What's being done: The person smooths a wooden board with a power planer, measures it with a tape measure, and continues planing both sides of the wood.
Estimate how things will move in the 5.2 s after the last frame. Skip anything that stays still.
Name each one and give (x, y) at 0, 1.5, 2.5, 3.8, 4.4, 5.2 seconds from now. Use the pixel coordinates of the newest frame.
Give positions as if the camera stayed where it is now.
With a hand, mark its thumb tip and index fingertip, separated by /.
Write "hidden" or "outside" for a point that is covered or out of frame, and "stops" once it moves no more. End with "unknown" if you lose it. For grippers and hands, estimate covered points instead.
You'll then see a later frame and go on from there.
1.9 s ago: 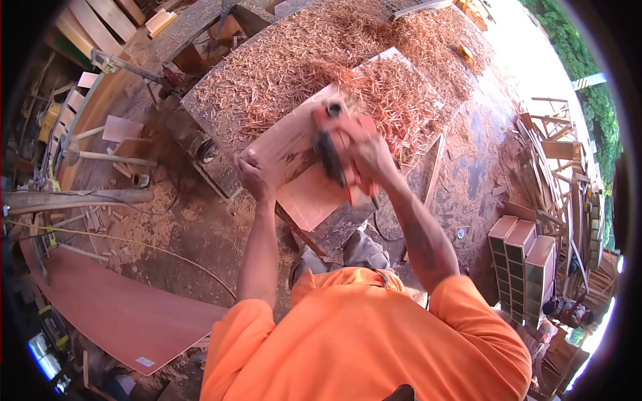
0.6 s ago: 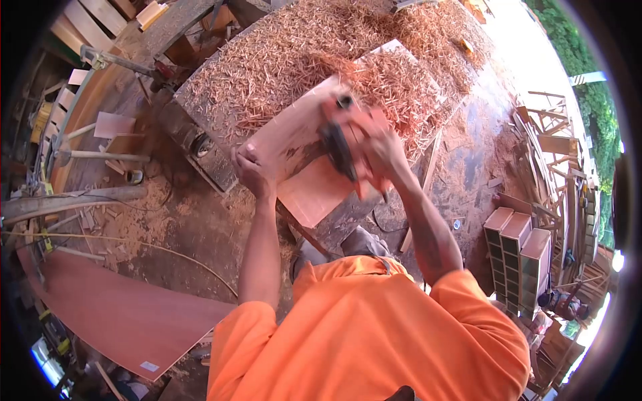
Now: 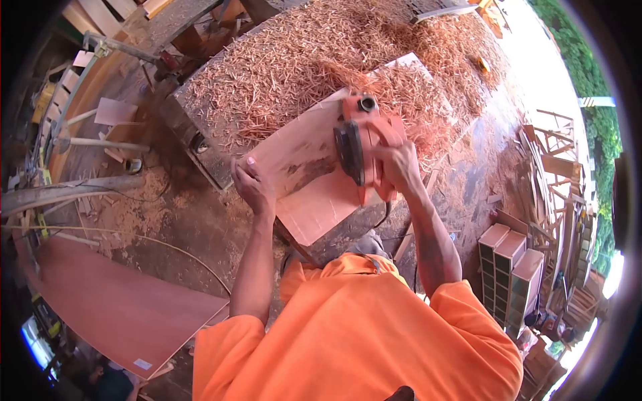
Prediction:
orange electric power planer: (369, 145) (345, 103) (365, 89) (400, 176) (386, 97) (406, 143)
right hand: (376, 151)/(375, 155) (355, 112)/(353, 115) (372, 94)/(373, 98) (401, 190)/(404, 188) (393, 109)/(393, 109) (408, 162)/(411, 166)

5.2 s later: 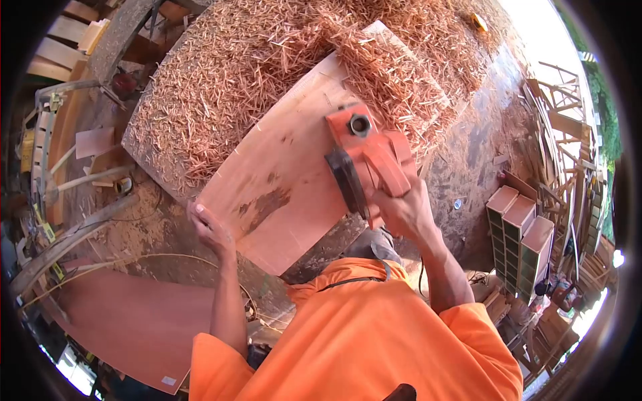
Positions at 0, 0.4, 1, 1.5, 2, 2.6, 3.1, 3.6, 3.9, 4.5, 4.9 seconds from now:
orange electric power planer: (369, 163) (316, 66) (373, 178) (321, 77) (403, 173) (336, 55) (405, 174) (369, 100) (350, 74) (398, 155) (350, 54)
left hand: (200, 207)/(194, 202) (200, 207)/(193, 201) (199, 207)/(196, 203) (199, 206)/(192, 201) (267, 154)/(231, 148) (268, 152)/(237, 142) (274, 148)/(247, 135) (281, 145)/(251, 136) (291, 147)/(263, 137) (321, 179)/(296, 163) (317, 181)/(294, 163)
right hand: (371, 191)/(376, 194) (330, 74)/(328, 75) (379, 211)/(384, 210) (329, 92)/(329, 92) (410, 204)/(413, 206) (342, 51)/(333, 45) (413, 200)/(421, 206) (380, 122)/(381, 123) (356, 77)/(356, 80) (410, 182)/(418, 192) (355, 52)/(352, 55)

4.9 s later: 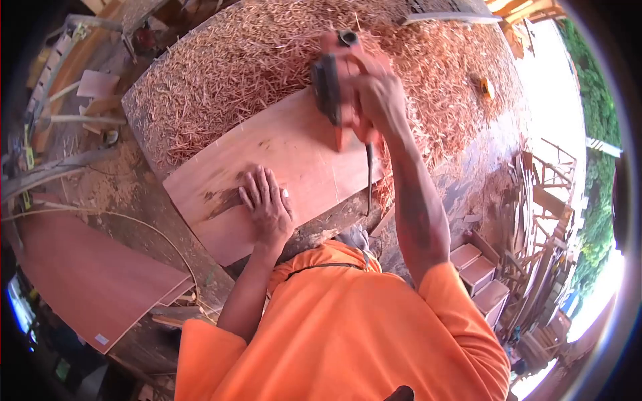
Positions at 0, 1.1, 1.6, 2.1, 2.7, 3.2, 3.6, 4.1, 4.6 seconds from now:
orange electric power planer: (348, 87) (369, 65) (391, 178) (380, 87) (452, 153) (457, 118) (452, 117) (454, 124) (454, 124)
wide reddish wooden board: (286, 163) (286, 163) (286, 163) (286, 163) (286, 163) (286, 163) (298, 151) (291, 171) (284, 176)
left hand: (283, 193)/(268, 170) (302, 143)/(280, 123) (305, 143)/(281, 123) (303, 143)/(281, 123) (302, 143)/(279, 124) (303, 142)/(281, 122) (288, 124)/(263, 107) (287, 171)/(257, 139) (177, 215)/(189, 219)
right hand: (354, 87)/(350, 89) (379, 69)/(375, 75) (391, 202)/(395, 209) (381, 86)/(387, 92) (464, 155)/(465, 157) (467, 120)/(464, 106) (461, 116)/(463, 103) (421, 158)/(445, 140) (393, 128)/(413, 119)

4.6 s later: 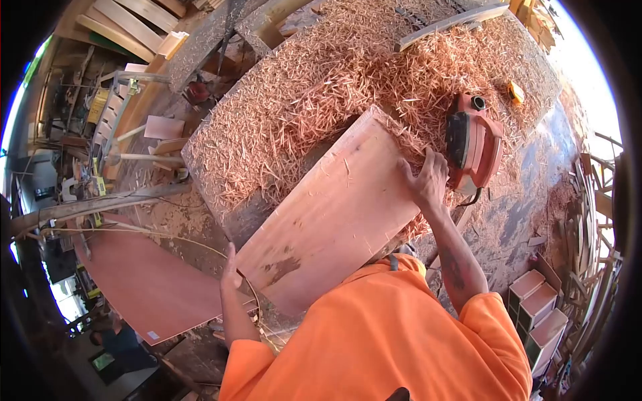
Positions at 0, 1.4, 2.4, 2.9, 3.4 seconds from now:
wide reddish wooden board: (329, 213) (375, 283) (328, 215) (339, 217) (339, 205)
left hand: (231, 245)/(242, 249) (200, 338)/(214, 337) (197, 264)/(205, 270) (277, 215)/(267, 202) (375, 178)/(368, 158)
right hand: (405, 162)/(427, 148) (464, 254)/(462, 242) (415, 193)/(443, 172) (407, 185)/(435, 165) (409, 185)/(430, 167)

